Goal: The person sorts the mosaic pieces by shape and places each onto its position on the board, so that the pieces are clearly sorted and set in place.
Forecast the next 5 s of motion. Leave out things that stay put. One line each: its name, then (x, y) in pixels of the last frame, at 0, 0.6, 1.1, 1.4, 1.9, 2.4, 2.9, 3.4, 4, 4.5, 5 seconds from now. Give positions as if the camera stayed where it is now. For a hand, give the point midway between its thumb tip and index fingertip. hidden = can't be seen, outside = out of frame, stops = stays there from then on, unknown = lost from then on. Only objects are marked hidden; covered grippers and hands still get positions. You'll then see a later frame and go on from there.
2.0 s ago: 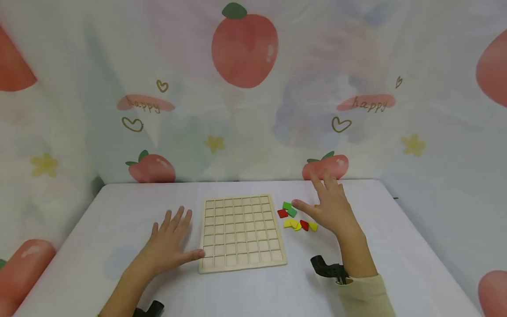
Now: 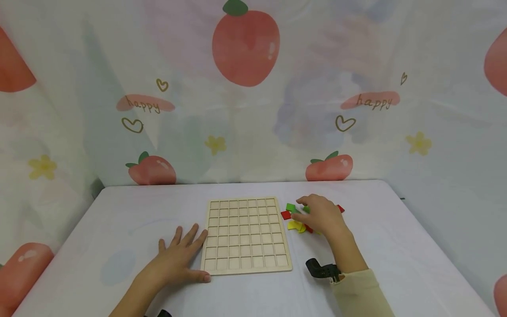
mint green square tile: (295, 212) (295, 212) (294, 213) (291, 213) (291, 212) (291, 210) (288, 210) (280, 207) (266, 204) (254, 204) (245, 205)
right hand: (303, 209) (302, 214) (300, 214) (298, 214) (299, 214) (300, 211) (295, 209) (288, 206) (275, 204) (263, 204) (254, 203)

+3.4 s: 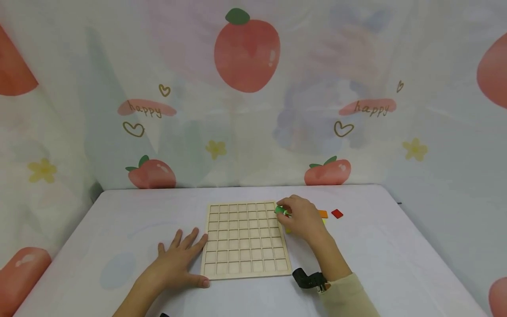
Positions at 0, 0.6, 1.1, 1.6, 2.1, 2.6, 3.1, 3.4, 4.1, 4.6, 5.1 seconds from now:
mint green square tile: (280, 210) (266, 208) (255, 208) (245, 208) (238, 208) (231, 212) (225, 218) (224, 222) (224, 227) stops
right hand: (287, 210) (274, 207) (263, 207) (254, 207) (246, 209) (239, 212) (234, 218) (231, 221) (231, 225) stops

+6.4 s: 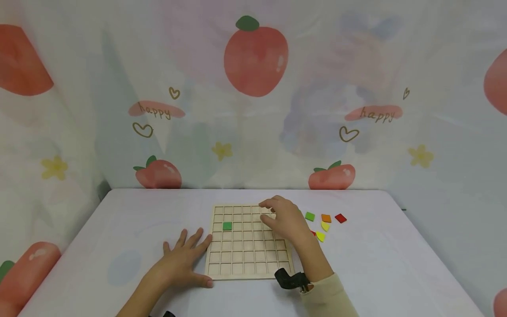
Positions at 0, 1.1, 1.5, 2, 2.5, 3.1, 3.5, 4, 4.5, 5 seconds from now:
right hand: (269, 211) (294, 204) (297, 204) (297, 207) (296, 213) (294, 220) (296, 219) (295, 219) (295, 221) (296, 214)

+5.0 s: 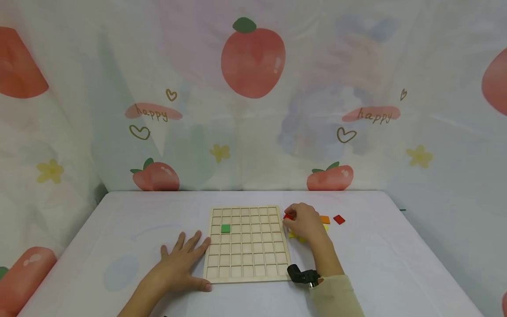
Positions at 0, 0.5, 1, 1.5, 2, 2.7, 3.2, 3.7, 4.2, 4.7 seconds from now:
red square tile: (289, 216) (286, 212) (284, 209) (279, 210) (271, 213) (259, 218) (255, 220) (253, 223) (249, 225) (246, 227)
right hand: (294, 215) (292, 211) (289, 208) (284, 209) (276, 211) (264, 217) (260, 219) (257, 222) (254, 222) (251, 226)

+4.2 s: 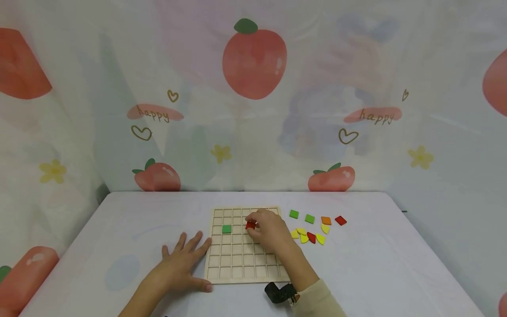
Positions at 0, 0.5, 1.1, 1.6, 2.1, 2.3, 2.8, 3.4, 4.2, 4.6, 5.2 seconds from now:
red square tile: (250, 225) (248, 228) (246, 232) (245, 235) (243, 233) (242, 230) (238, 228) stops
right hand: (255, 223) (253, 227) (251, 232) (251, 234) (255, 236) (254, 235) (251, 233) (247, 236) (258, 225) (270, 217) (282, 211)

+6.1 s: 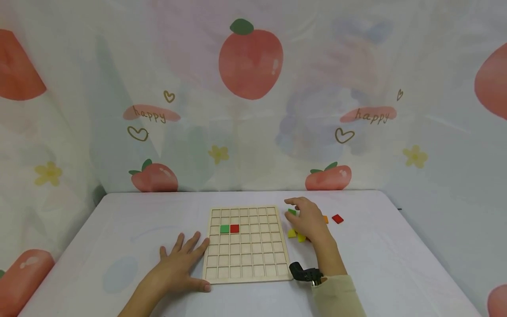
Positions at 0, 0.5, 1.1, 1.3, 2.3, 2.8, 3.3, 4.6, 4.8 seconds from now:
lime green square tile: (292, 212) (292, 212) (292, 212) (292, 213) (286, 221) (286, 220) (285, 217) (280, 215) (278, 215)
right hand: (295, 207) (298, 207) (297, 210) (296, 211) (291, 218) (293, 218) (292, 215) (286, 213) (285, 214)

